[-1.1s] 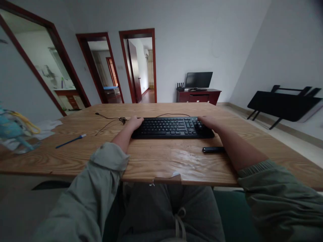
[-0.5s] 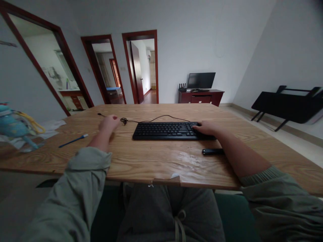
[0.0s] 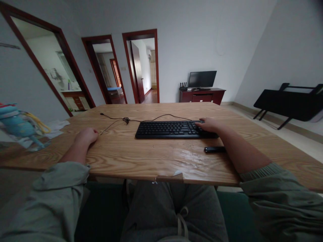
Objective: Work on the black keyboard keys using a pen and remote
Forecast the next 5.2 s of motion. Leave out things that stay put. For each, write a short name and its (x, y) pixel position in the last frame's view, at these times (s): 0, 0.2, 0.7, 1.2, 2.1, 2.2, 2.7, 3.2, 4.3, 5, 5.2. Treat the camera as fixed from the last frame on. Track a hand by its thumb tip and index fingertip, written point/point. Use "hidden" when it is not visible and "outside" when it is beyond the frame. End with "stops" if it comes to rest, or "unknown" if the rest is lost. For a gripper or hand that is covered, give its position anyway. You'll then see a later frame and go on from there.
black keyboard: (176, 130) (176, 129) (176, 129) (186, 131) stops
blue pen-like brush: (101, 140) (110, 140) (136, 134) (145, 136) (157, 120) (160, 121) (156, 120) (154, 120) (172, 119) (228, 114) (218, 110)
left hand: (99, 135)/(98, 136) (117, 130)/(117, 130) (141, 125)/(140, 124) (151, 128)/(151, 126) (152, 118)/(153, 116) (154, 120)/(156, 118) (147, 119)/(148, 118) (151, 125)/(152, 125) stops

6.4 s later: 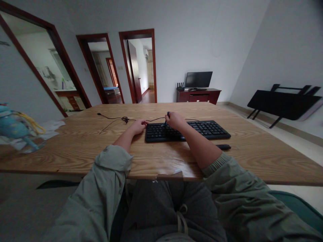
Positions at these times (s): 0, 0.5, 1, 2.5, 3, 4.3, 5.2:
blue pen-like brush: (167, 119) (204, 115) (186, 112) (171, 118) (182, 117) (162, 115) (172, 118)
right hand: (166, 115)/(167, 119) (203, 113)/(204, 116) (187, 109)/(185, 115) (171, 115)/(172, 120) (181, 116)/(182, 120) (162, 114)/(160, 119) (171, 117)/(172, 119)

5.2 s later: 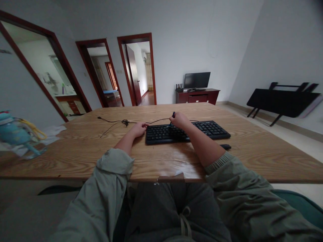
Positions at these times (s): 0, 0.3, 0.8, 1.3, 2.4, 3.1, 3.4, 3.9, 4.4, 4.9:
blue pen-like brush: (172, 120) (190, 118) (203, 110) (154, 123) (201, 117) (156, 124) (158, 124) (181, 123) (174, 121) (174, 123)
right hand: (171, 118)/(172, 121) (188, 116)/(190, 118) (203, 109)/(202, 113) (153, 122)/(153, 127) (200, 118)/(202, 118) (153, 122)/(154, 128) (156, 124)/(158, 129) (180, 121)/(183, 127) (173, 121)/(173, 126) (172, 124)/(173, 128)

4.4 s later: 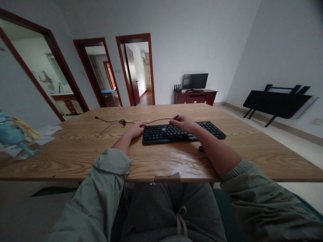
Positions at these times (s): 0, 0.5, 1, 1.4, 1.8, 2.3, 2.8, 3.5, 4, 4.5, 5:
blue pen-like brush: (172, 122) (171, 124) (192, 121) (198, 119) (156, 122) (159, 125) (176, 124) (194, 121) (175, 119) (152, 123) (151, 124)
right hand: (170, 121)/(170, 126) (170, 124)/(170, 128) (191, 121)/(192, 125) (196, 117)/(199, 119) (155, 122)/(155, 128) (158, 124)/(160, 130) (174, 122)/(176, 127) (192, 121)/(195, 122) (175, 118)/(174, 123) (151, 122)/(152, 128) (149, 122)/(151, 128)

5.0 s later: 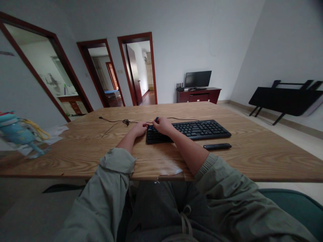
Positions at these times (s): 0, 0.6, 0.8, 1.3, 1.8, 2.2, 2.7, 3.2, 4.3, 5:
blue pen-like brush: (154, 123) (173, 122) (184, 120) (199, 117) (155, 126) (157, 126) (181, 123) (200, 118) (164, 125) (197, 122)
right hand: (153, 122)/(154, 127) (172, 120)/(174, 122) (183, 119)/(184, 121) (198, 116)/(201, 117) (153, 125)/(155, 131) (156, 126)/(158, 130) (179, 123)/(180, 126) (197, 115)/(200, 117) (164, 124)/(166, 128) (194, 123)/(197, 123)

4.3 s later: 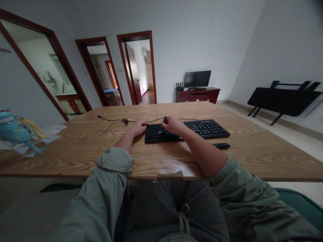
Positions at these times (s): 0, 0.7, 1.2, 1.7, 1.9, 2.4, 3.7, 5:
blue pen-like brush: (163, 124) (196, 121) (176, 120) (156, 127) (165, 126) (193, 124) (152, 129) (200, 125)
right hand: (163, 123)/(165, 127) (193, 122)/(196, 122) (175, 119)/(176, 125) (155, 127)/(158, 133) (164, 126)/(167, 131) (192, 125)/(193, 127) (149, 131)/(148, 134) (200, 126)/(202, 129)

